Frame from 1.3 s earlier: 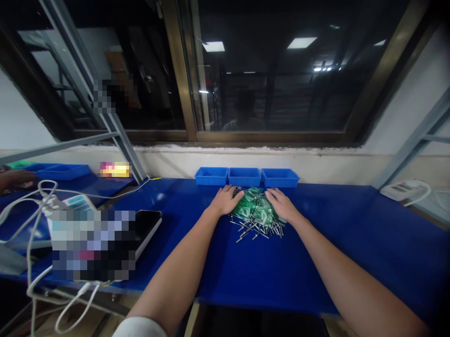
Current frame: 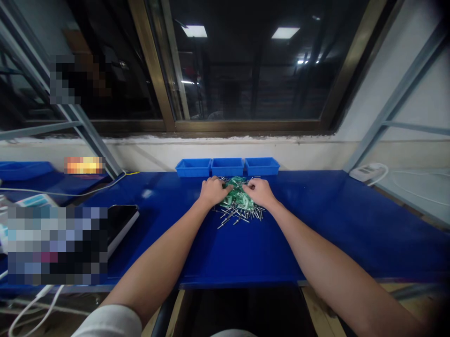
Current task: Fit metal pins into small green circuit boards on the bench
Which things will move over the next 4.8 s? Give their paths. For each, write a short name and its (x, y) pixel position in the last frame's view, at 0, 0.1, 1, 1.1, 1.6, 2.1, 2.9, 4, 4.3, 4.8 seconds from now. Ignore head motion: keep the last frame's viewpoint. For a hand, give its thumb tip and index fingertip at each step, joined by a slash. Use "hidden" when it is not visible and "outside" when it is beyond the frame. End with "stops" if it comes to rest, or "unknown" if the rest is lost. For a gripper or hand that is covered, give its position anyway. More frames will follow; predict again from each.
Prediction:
small green circuit board: (237, 185) (237, 185) (239, 179) (240, 181) (223, 171) (196, 165) hidden hidden hidden hidden
left hand: (233, 187)/(225, 187) (233, 186)/(225, 185) (231, 182)/(235, 184) (234, 182)/(236, 179) (222, 173)/(219, 171) (202, 166)/(197, 161) (217, 180)/(212, 181) (222, 178)/(213, 182) (224, 176)/(217, 180) (236, 180)/(233, 170)
right hand: (244, 186)/(250, 193) (244, 186)/(249, 193) (243, 185)/(241, 173) (242, 185)/(242, 177) (247, 178)/(246, 180) (245, 182)/(243, 184) (247, 183)/(252, 179) (238, 188)/(242, 183) (239, 187)/(239, 179) (239, 180)/(236, 179)

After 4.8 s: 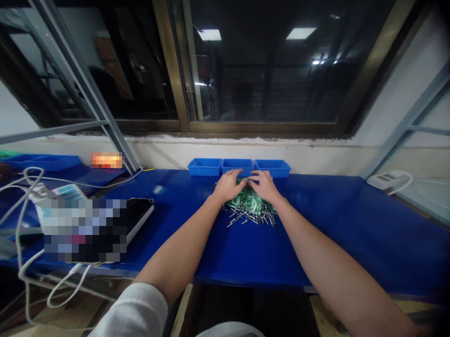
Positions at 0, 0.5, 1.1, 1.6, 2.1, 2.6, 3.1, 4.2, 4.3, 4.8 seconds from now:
small green circuit board: (243, 181) (245, 180) (245, 173) (244, 177) (214, 158) hidden hidden hidden hidden hidden
left hand: (246, 180)/(244, 170) (239, 180)/(245, 177) (244, 176)/(239, 164) (238, 176)/(238, 176) (212, 164)/(211, 159) (226, 171)/(225, 169) (233, 196)/(233, 188) (242, 181)/(241, 166) (243, 181)/(241, 164) (245, 179)/(242, 174)
right hand: (248, 181)/(245, 180) (252, 178)/(246, 176) (250, 176)/(252, 176) (251, 174)/(251, 174) (251, 177)/(250, 180) (249, 183)/(248, 183) (249, 180)/(248, 184) (257, 177)/(249, 174) (255, 177)/(249, 175) (247, 180)/(251, 166)

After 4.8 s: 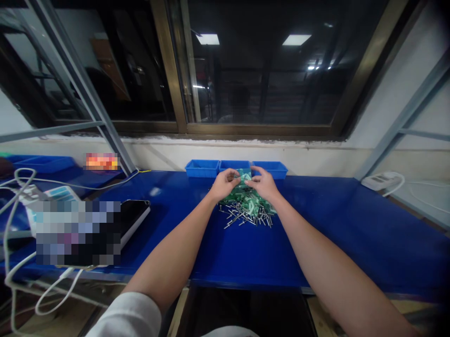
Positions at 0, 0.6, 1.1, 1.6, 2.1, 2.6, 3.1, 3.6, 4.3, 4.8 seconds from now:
small green circuit board: (244, 177) (215, 163) hidden hidden hidden hidden hidden hidden hidden hidden
small green circuit board: hidden hidden hidden (232, 191) (231, 174) (241, 181) (243, 181) (244, 174) (235, 179) (215, 159)
left hand: (243, 180)/(240, 175) (209, 164)/(212, 162) (212, 167)/(207, 161) (233, 198)/(232, 186) (236, 179)/(235, 175) (245, 185)/(245, 178) (241, 181)/(242, 178) (242, 174)/(236, 165) (231, 170)/(232, 172) (215, 165)/(211, 158)
right hand: (245, 181)/(249, 168) (247, 181)/(247, 174) (246, 183)/(246, 180) (245, 187)/(246, 187) (244, 183)/(244, 175) (246, 184)/(247, 183) (252, 180)/(249, 181) (248, 178)/(250, 164) (250, 175)/(249, 169) (250, 178)/(249, 173)

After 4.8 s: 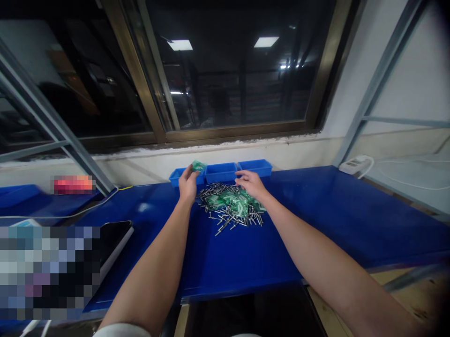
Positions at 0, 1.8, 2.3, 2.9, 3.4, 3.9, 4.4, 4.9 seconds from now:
small green circuit board: hidden hidden hidden hidden (227, 195) (229, 199) (225, 192) (228, 186)
right hand: (236, 181)/(234, 175) (232, 182)/(232, 178) (232, 183)/(231, 179) (233, 189)/(231, 185) (229, 201)/(230, 196) (230, 196)/(232, 197) (233, 185)/(233, 187) (231, 184)/(233, 174)

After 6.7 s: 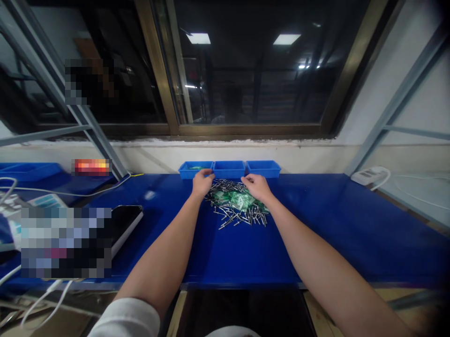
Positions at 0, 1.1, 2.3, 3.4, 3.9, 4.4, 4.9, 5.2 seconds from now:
small green circuit board: hidden hidden hidden hidden (243, 193) (245, 192) (245, 180) (240, 181)
left hand: (213, 175)/(212, 171) (242, 186)/(236, 176) (232, 180)/(233, 180) (218, 178)/(219, 174) (241, 194)/(238, 197) (234, 191)/(233, 194) (242, 183)/(242, 184) (240, 182)/(237, 180)
right hand: (242, 179)/(242, 185) (241, 176)/(246, 174) (239, 180)/(240, 176) (247, 184)/(245, 181) (245, 196)/(246, 190) (240, 201)/(243, 191) (238, 185)/(243, 175) (243, 173)/(243, 174)

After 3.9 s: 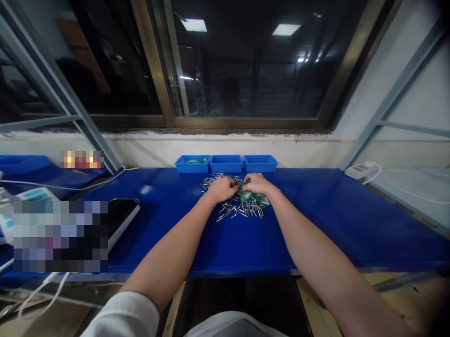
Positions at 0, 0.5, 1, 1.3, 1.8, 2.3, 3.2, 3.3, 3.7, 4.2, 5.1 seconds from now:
small green circuit board: (240, 186) (242, 185) (242, 173) (238, 174) (236, 173) (235, 173) (202, 162) hidden hidden hidden hidden
small green circuit board: hidden hidden hidden hidden hidden hidden hidden hidden hidden (246, 184) (234, 174)
left hand: (238, 188)/(235, 191) (231, 184)/(230, 188) (239, 176)/(239, 178) (237, 175)/(234, 173) (230, 176)/(233, 176) (234, 174)/(231, 166) (203, 166)/(199, 161) unknown
right hand: (242, 190)/(243, 184) (237, 194)/(240, 185) (235, 179)/(240, 168) (240, 167)/(240, 168) (241, 174)/(240, 174) (238, 171)/(239, 171) (244, 171)/(243, 174) (249, 173)/(246, 175) (248, 185)/(253, 182) (242, 182)/(245, 174) (238, 174)/(239, 172)

